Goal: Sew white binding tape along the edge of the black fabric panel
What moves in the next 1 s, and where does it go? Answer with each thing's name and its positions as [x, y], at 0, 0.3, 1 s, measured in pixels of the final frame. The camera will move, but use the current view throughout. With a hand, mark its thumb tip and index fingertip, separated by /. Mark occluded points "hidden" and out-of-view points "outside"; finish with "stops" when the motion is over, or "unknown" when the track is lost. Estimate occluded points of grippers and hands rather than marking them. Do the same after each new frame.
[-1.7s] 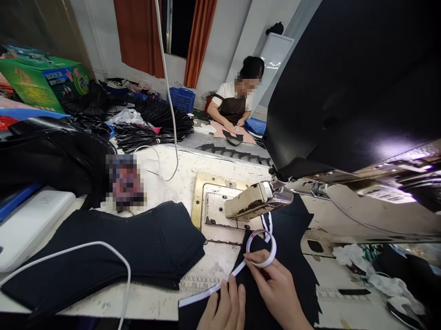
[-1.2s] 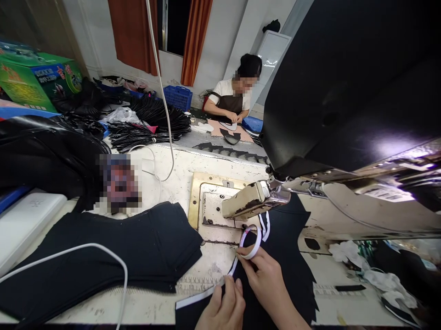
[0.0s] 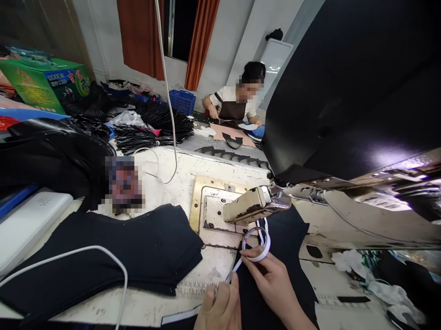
left hand: [232, 295]/[235, 277] [267, 321]/[238, 274] [248, 294]/[242, 273]

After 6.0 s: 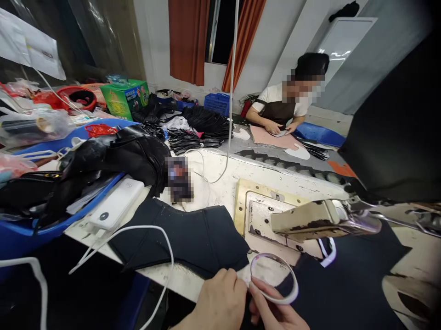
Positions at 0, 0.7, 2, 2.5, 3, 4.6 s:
white tape roll: [274, 278] [272, 277] [259, 276] [322, 290] [319, 289] [305, 271]
black fabric panel with white edging: [334, 284] [333, 294] [334, 299] [337, 298] [341, 296] [345, 299]
left hand: [235, 287]/[240, 293] [196, 318]/outside [234, 319]/[236, 307] unknown
right hand: [250, 283]/[252, 277] [248, 286]/[248, 279] [243, 290]/[237, 283] [296, 296]/[294, 290] [293, 294]/[291, 288] [289, 279]/[281, 278]

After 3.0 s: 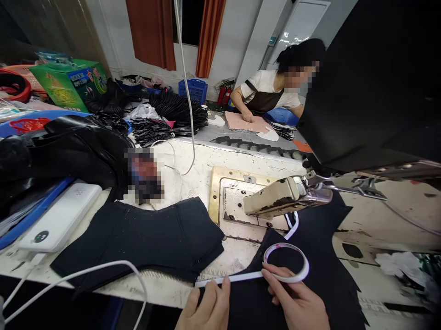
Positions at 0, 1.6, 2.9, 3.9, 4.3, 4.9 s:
white tape roll: [285, 262] [273, 249] [252, 246] [247, 246] [262, 231] [256, 231]
black fabric panel with white edging: [302, 266] [306, 265] [299, 274] [293, 259] [294, 259] [299, 272]
left hand: [224, 299]/[228, 281] [253, 291]/[250, 274] [237, 312]/[236, 303] unknown
right hand: [264, 273]/[262, 266] [259, 260]/[253, 259] [242, 267]/[237, 261] [241, 264]/[236, 265] [250, 251]/[246, 246] [247, 242]/[241, 240]

